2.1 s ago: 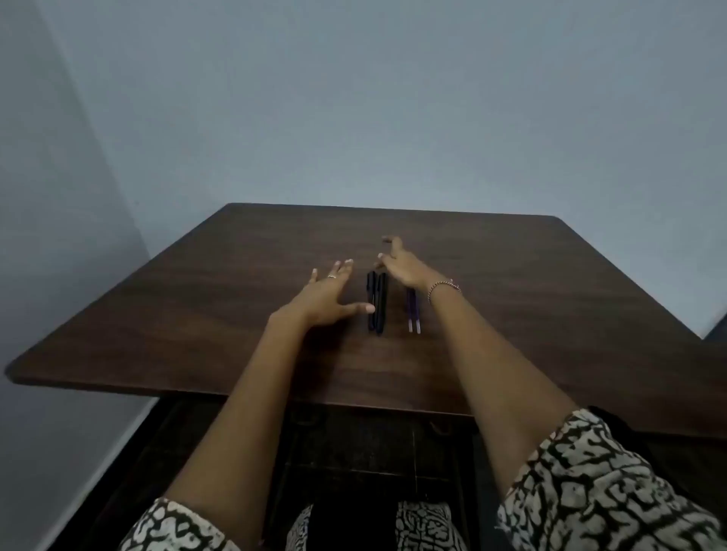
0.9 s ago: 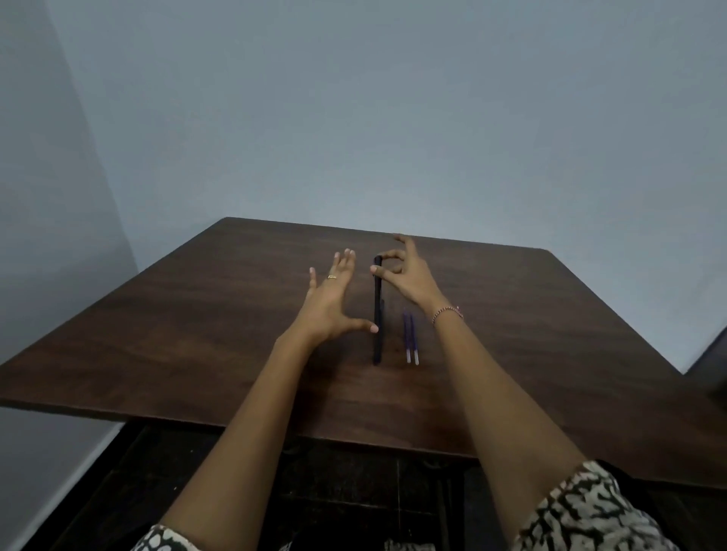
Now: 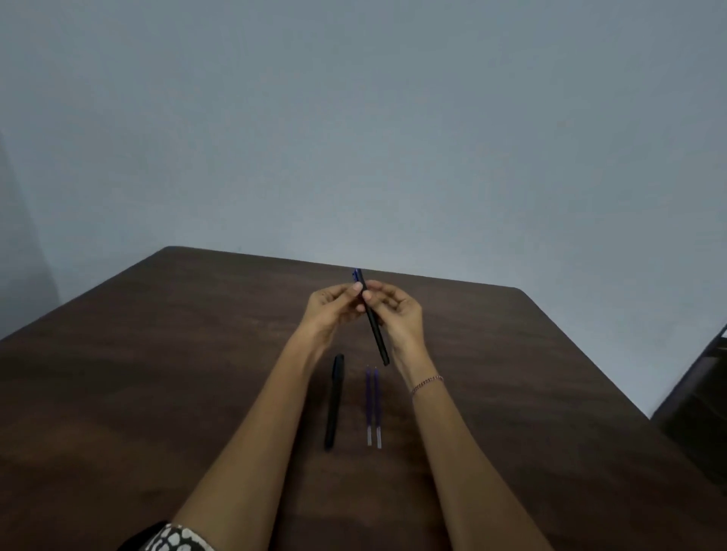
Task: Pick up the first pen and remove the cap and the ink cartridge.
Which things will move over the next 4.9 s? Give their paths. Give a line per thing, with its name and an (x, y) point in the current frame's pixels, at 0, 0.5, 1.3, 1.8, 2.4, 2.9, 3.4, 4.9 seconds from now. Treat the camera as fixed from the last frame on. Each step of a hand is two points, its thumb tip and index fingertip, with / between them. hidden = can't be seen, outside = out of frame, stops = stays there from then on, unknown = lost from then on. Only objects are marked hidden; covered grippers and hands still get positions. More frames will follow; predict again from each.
black pen barrel: (378, 337) (372, 339) (361, 334) (356, 311) (359, 311) (359, 310) (360, 315) (367, 327)
dark blue pen cap: (359, 279) (348, 282) (351, 271) (342, 281) (339, 278) (342, 276) (310, 279) hidden
blue and black pen tip section: hidden hidden hidden hidden hidden hidden (350, 296) (366, 274)
left hand: (360, 288)/(368, 290) (356, 287)/(362, 288) (355, 278)/(366, 273) (350, 286)/(352, 278) (346, 280)/(349, 275) (347, 279)/(351, 275) (318, 274)/(313, 271) (360, 280)/(371, 272)
right hand: (363, 296)/(366, 286) (357, 298)/(361, 296) (357, 290)/(348, 312) (351, 299)/(343, 285) (353, 288)/(354, 274) (353, 292)/(348, 319) (365, 306)/(353, 312) (366, 300)/(354, 301)

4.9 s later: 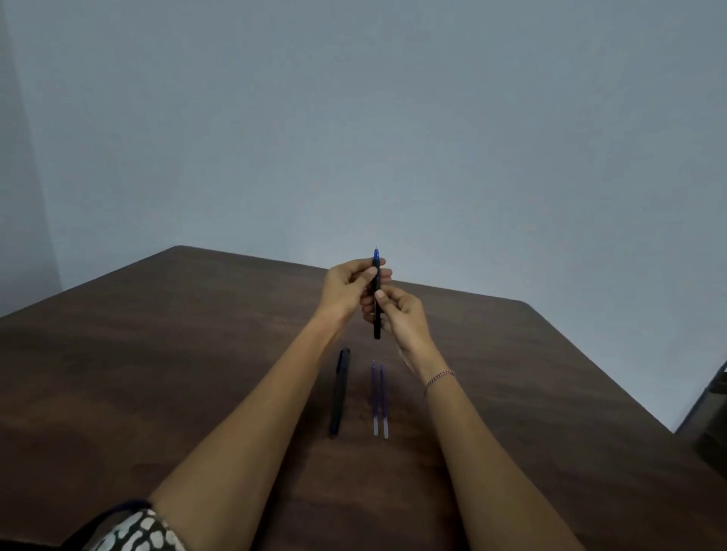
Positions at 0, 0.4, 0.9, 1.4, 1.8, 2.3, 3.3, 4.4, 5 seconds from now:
blue and black pen tip section: (376, 265) (368, 265) (365, 269) stops
left hand: (370, 270)/(381, 264) (375, 273)/(368, 264) (358, 270)/(361, 254) (359, 277)/(359, 264) (364, 277)/(356, 266) (360, 274)/(371, 265) (361, 270)/(363, 263) (359, 267)/(361, 261) (355, 269)/(362, 255)
right hand: (375, 291)/(363, 291) (369, 295)/(361, 292) (368, 297)/(362, 292) (370, 301)/(364, 299) (371, 307)/(368, 300) (370, 307)/(370, 294) (365, 307)/(369, 297) stops

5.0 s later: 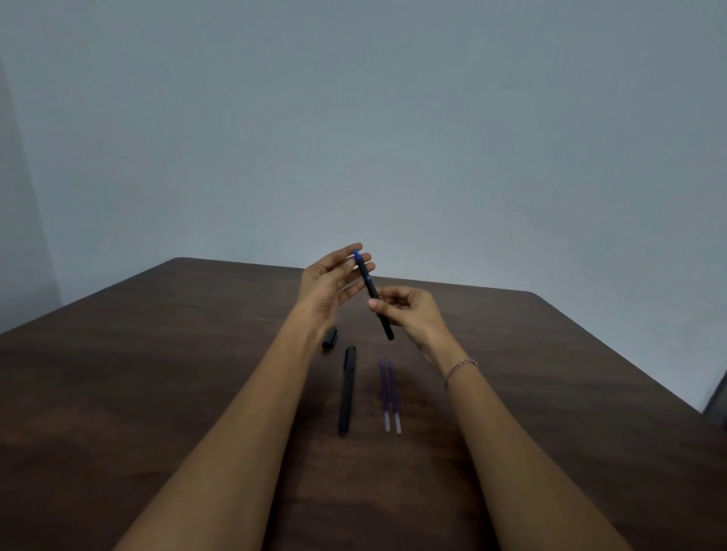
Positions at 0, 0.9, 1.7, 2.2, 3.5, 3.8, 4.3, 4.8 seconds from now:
blue and black pen tip section: (361, 266) (364, 267) (358, 274) (359, 274) (357, 274) (358, 275) (350, 274) (336, 261)
left hand: (356, 264)/(362, 248) (360, 274)/(367, 256) (360, 265)/(360, 264) (362, 273)/(361, 265) (354, 273)/(364, 259) (359, 271)/(357, 263) (356, 265)/(352, 264) (340, 253)/(334, 251)

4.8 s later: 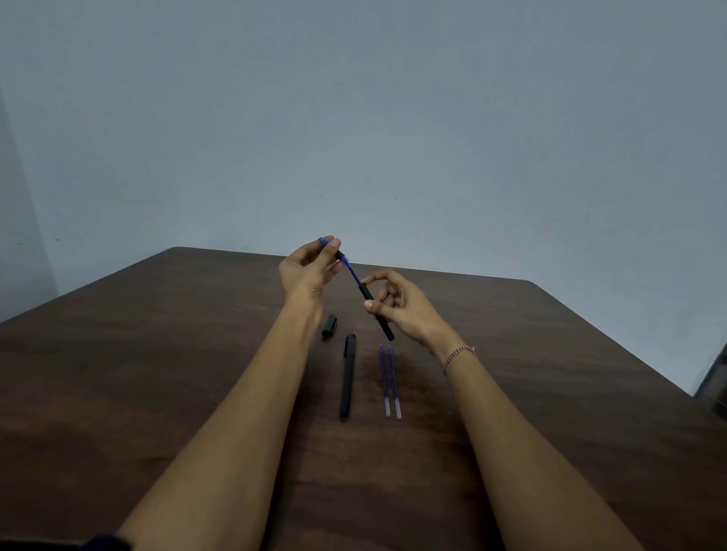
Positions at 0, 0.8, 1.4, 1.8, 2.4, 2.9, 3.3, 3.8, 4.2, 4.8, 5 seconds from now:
black pen barrel: (377, 312) (375, 300) (385, 289) (385, 290) (381, 296) (377, 302) stops
blue and black pen tip section: (335, 250) (319, 271) (297, 331) stops
blue ink cartridge: (352, 272) (383, 256) (402, 246) (400, 247) (376, 252) (362, 259) (358, 266) (343, 265) (333, 260) (321, 256) (316, 252)
left hand: (339, 243)/(333, 241) (323, 258)/(314, 259) (310, 320)/(291, 318) (310, 310)/(286, 311) (371, 263)/(366, 267) (368, 264)/(361, 271) (357, 257)/(354, 264) (330, 246)/(328, 252) (318, 243)/(316, 249) (306, 244)/(304, 248) (302, 241)/(301, 246)
right hand: (364, 301)/(363, 283) (368, 291)/(382, 272) (380, 279)/(404, 253) (379, 280)/(404, 254) (369, 286)/(389, 268) (361, 295)/(372, 278) (362, 298)/(370, 280) (362, 301)/(367, 284) (363, 301)/(366, 285) (364, 300)/(367, 284) (368, 297)/(371, 282)

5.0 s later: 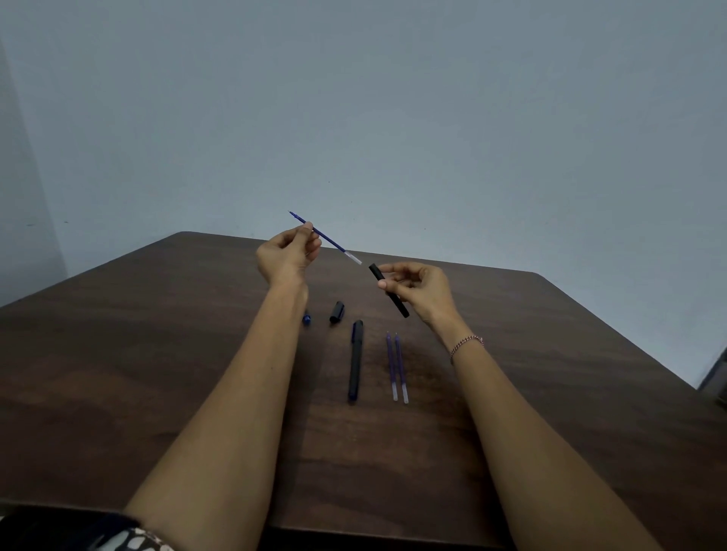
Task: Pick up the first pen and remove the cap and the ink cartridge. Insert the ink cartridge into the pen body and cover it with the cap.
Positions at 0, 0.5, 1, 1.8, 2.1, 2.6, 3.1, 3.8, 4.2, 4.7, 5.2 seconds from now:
black pen barrel: (390, 291) (398, 279) (389, 281) (382, 279) (387, 276) (373, 278) (376, 278) (376, 280) stops
blue ink cartridge: (326, 237) (291, 264) (237, 339) (231, 347) stops
blue ink cartridge: (401, 368) (401, 368) (401, 368) (401, 368) (401, 368) (401, 368) (401, 368) (413, 358) (420, 275) (435, 236) (421, 244)
left hand: (312, 226)/(311, 231) (291, 244)/(279, 247) (250, 310)/(244, 317) (340, 271)/(324, 270) (382, 298)/(369, 294) (380, 290)/(368, 279) (381, 291)/(371, 280) (381, 292)/(372, 280) (377, 296)/(372, 282) (370, 301)/(372, 288) (371, 299)/(373, 286)
right hand: (376, 283)/(379, 268) (390, 270)/(396, 257) (380, 272)/(386, 257) (374, 270)/(381, 252) (385, 271)/(393, 249) (390, 277)/(399, 280) (393, 342)/(412, 337) (402, 338)/(412, 340) (424, 263)/(427, 266) (449, 229)/(454, 234) (430, 234)/(435, 236)

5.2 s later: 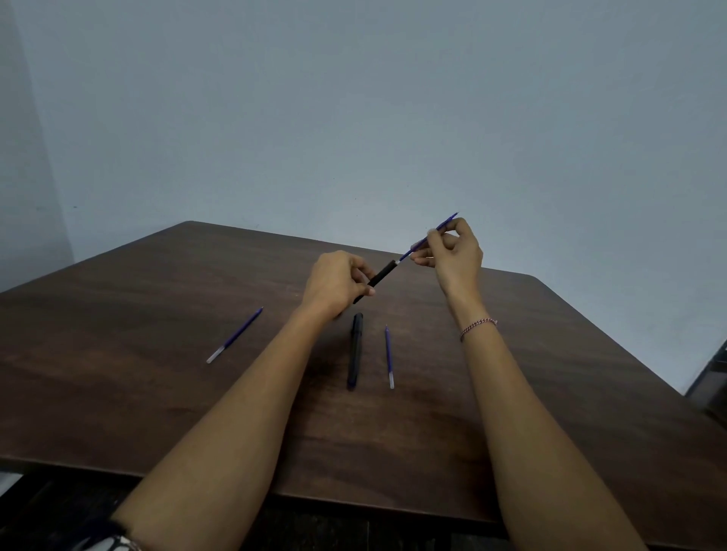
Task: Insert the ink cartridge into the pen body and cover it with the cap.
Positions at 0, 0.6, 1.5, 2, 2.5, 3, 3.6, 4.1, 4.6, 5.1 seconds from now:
black pen barrel: (376, 281) (373, 271) (305, 246) (303, 246) (349, 267) (355, 272) (357, 272) stops
blue and black pen tip section: (309, 308) (309, 308) (309, 308) (313, 282) (422, 248) (419, 239) (412, 242) (395, 249) (396, 252) (395, 256)
blue ink cartridge: (423, 242) (398, 249) (315, 212) (313, 211) (379, 246) (387, 256) (387, 257) hidden hidden hidden
left hand: (371, 294)/(375, 281) (370, 285)/(372, 273) (303, 256)/(302, 249) (301, 254)/(299, 248) (339, 269)/(344, 259) (346, 274)/(350, 263) (347, 275)/(353, 264) (351, 273)/(358, 259) stops
right hand: (431, 233)/(436, 235) (407, 232)/(402, 240) (332, 281)/(330, 277) (315, 283)/(319, 273) (426, 245)/(430, 230) (421, 237)/(433, 228) (411, 240)/(422, 231) (396, 249)/(404, 236) (398, 253)/(405, 240) (398, 258)/(403, 246)

